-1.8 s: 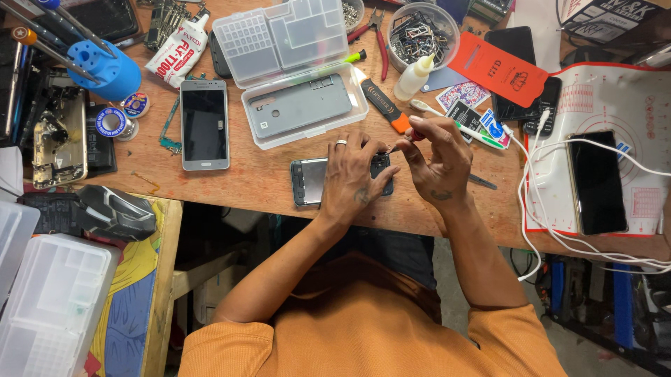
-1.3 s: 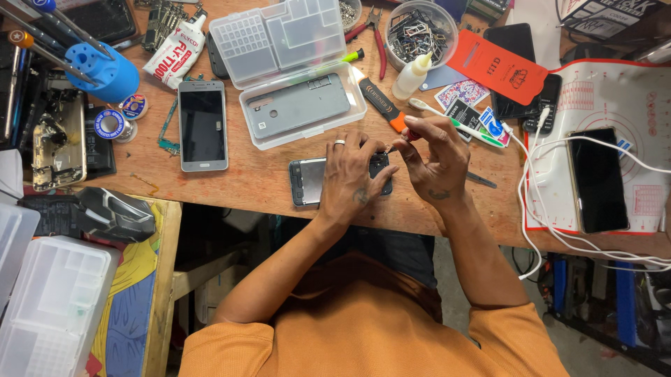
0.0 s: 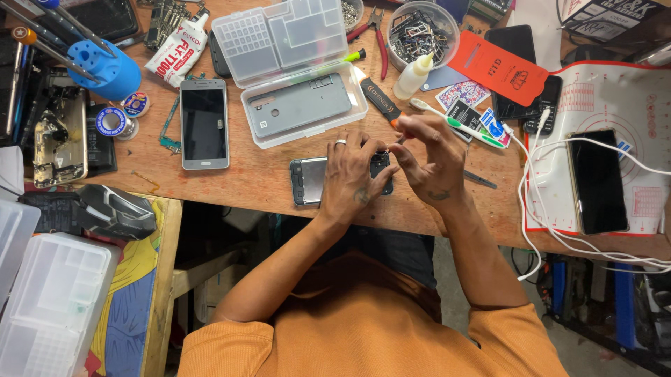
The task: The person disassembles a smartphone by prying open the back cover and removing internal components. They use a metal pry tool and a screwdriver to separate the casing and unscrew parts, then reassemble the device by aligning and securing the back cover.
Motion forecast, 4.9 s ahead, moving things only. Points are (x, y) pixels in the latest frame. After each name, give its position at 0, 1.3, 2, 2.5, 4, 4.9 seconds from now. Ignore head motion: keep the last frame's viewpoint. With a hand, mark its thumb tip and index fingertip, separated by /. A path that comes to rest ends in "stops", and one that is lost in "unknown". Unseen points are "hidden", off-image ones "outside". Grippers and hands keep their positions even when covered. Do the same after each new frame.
red-handled precision screwdriver: (401, 139) (405, 146) (404, 153) (400, 151) (404, 153) (406, 144)
left hand: (398, 170)/(383, 148) (386, 189)/(379, 150) (389, 196)/(379, 149) stops
right hand: (395, 145)/(406, 116) (398, 151)/(408, 127) (390, 158)/(404, 138) (386, 158)/(400, 137) (396, 158)/(400, 136) (401, 149)/(413, 126)

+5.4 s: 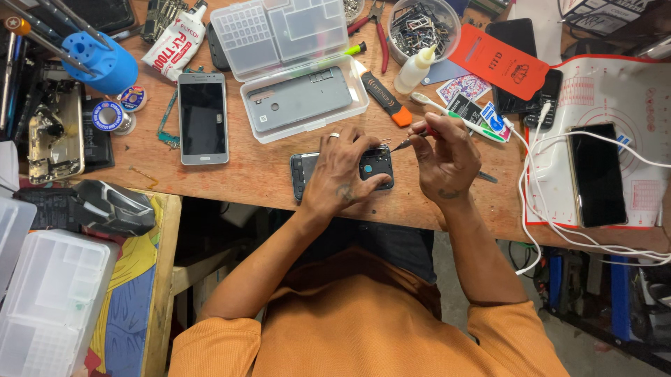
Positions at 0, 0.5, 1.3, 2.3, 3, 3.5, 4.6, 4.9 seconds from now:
red-handled precision screwdriver: (414, 137) (399, 142) (391, 147) (392, 148) (395, 140) (407, 135) (404, 132) (412, 133)
left hand: (388, 184)/(377, 145) (390, 200)/(368, 147) (390, 198)/(358, 150) (385, 194)/(363, 148) (383, 193)/(363, 148) (383, 193)/(363, 148) (384, 194)/(370, 148) (384, 193)/(370, 147)
right hand: (411, 140)/(427, 117) (393, 151)/(403, 129) (386, 158)/(387, 135) (385, 152)/(390, 133) (388, 151)/(397, 126) (402, 139)/(421, 113) (401, 139)/(412, 110) (409, 137)/(429, 109)

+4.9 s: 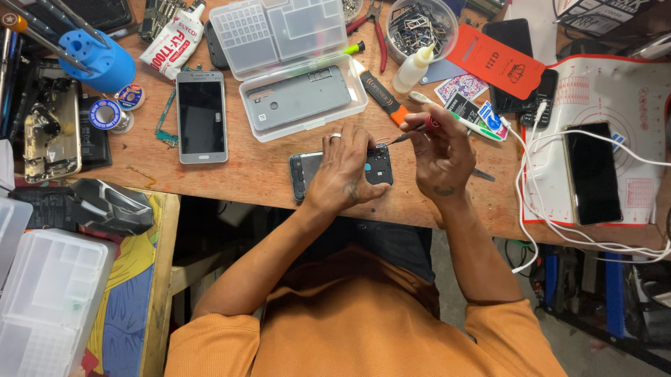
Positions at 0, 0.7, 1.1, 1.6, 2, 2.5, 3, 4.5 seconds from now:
dark smartphone with back cover removed: (341, 172) (340, 173) (339, 175) (339, 173) (339, 172) (342, 158) (351, 167) (321, 149)
red-handled precision screwdriver: (413, 131) (380, 150) (378, 143) (392, 135) (404, 137) (413, 132) (417, 133) (399, 149)
left hand: (385, 191)/(371, 145) (379, 203)/(348, 145) (380, 205)/(350, 146) (378, 205)/(351, 144) (378, 200)/(350, 144) (354, 149)/(367, 138) (364, 176)/(377, 164) (337, 139)/(341, 124)
right hand: (410, 134)/(430, 106) (371, 167)/(373, 148) (371, 161)/(376, 148) (388, 145)/(390, 137) (399, 144)/(397, 134) (404, 133)/(406, 127) (406, 135)/(408, 127) (402, 151)/(395, 148)

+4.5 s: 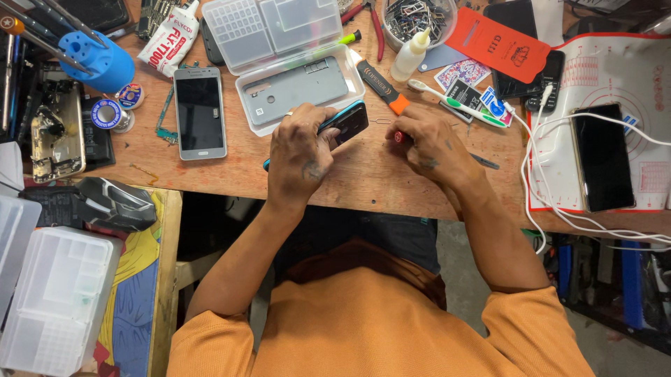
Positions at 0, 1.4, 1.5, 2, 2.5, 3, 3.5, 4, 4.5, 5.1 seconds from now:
dark smartphone with back cover removed: (318, 140) (293, 143) (295, 144) (332, 153) (332, 155) (336, 159) (336, 161) (336, 159) (335, 159) (331, 152)
red-handled precision screwdriver: (397, 138) (341, 74) (350, 76) (455, 108) (421, 131) (405, 136) (398, 136) (387, 133) (388, 126) (408, 120)
left hand: (332, 129)/(336, 115) (307, 130)/(314, 111) (309, 128)/(317, 107) (346, 135)/(358, 120) (358, 143)/(360, 124) (382, 175)/(362, 130) (383, 176)/(363, 131) (383, 174)/(362, 129) (382, 181)/(362, 129) (365, 154)/(349, 124)
right hand: (401, 141)/(394, 138) (338, 70)/(326, 68) (343, 68)/(331, 68) (432, 102)/(419, 105) (400, 139)/(425, 108) (387, 145)/(402, 116) (381, 144)/(389, 107) (372, 149)/(372, 116) (385, 135)/(384, 103) (406, 123)/(410, 92)

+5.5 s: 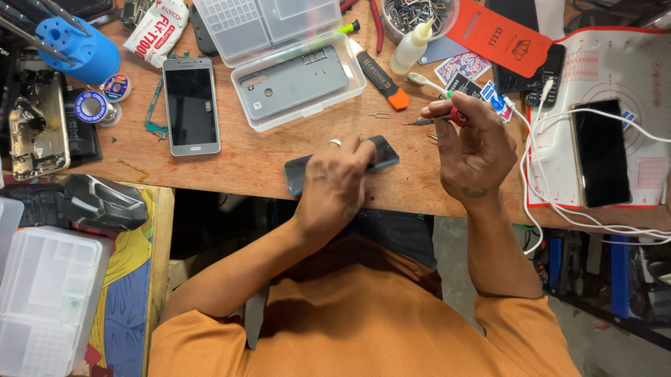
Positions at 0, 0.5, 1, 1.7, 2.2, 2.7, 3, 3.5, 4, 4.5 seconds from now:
dark smartphone with back cover removed: (342, 164) (343, 150) (332, 130) (322, 148) (321, 138) (352, 150) stops
red-handled precision screwdriver: (441, 117) (454, 123) (394, 162) (360, 76) (401, 64) (452, 127) (420, 135) (399, 132) (390, 129) (385, 130)
left hand: (358, 170)/(366, 160) (364, 152)/(359, 140) (354, 125)/(345, 118) (343, 138)/(344, 130) (339, 127)/(344, 115) (373, 146)/(373, 120) (383, 177)/(368, 121) (383, 178)/(369, 122) (384, 181)/(367, 123) (378, 177)/(368, 118)
right hand: (436, 121)/(453, 93) (439, 123)/(456, 95) (388, 166)/(378, 155) (345, 73)/(353, 77) (383, 71)/(387, 70) (437, 131)/(450, 118) (404, 142)/(427, 108) (382, 142)/(396, 103) (373, 142)/(378, 105) (370, 146)/(378, 114)

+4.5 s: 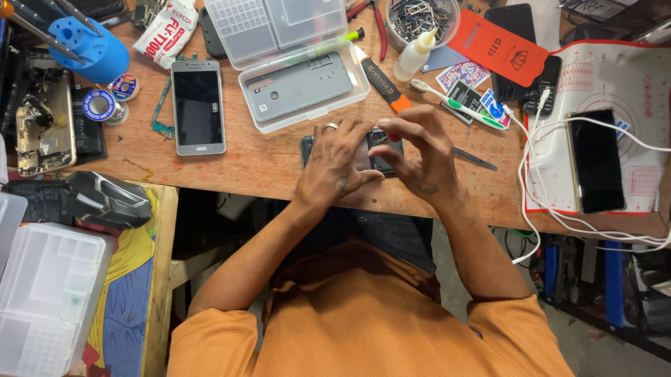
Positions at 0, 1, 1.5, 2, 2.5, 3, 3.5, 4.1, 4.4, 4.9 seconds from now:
red-handled precision screwdriver: (390, 135) (396, 126) (395, 126) (398, 125) (401, 122) (402, 135) (396, 136) (396, 137) (397, 137) (396, 147)
left hand: (381, 181)/(372, 123) (383, 181)/(369, 123) (385, 182)/(368, 125) (384, 183)/(370, 125) (377, 182)/(369, 126) (375, 174)/(363, 126) (375, 175)/(362, 125) (371, 173)/(355, 121) stops
right hand: (375, 150)/(384, 119) (391, 136)/(399, 105) (384, 142)/(395, 112) (393, 135)/(403, 107) (392, 136)/(402, 106) (395, 147)/(411, 117) (384, 149)/(395, 123) (388, 150)/(391, 125) (391, 147)/(393, 122) (382, 158)/(389, 134)

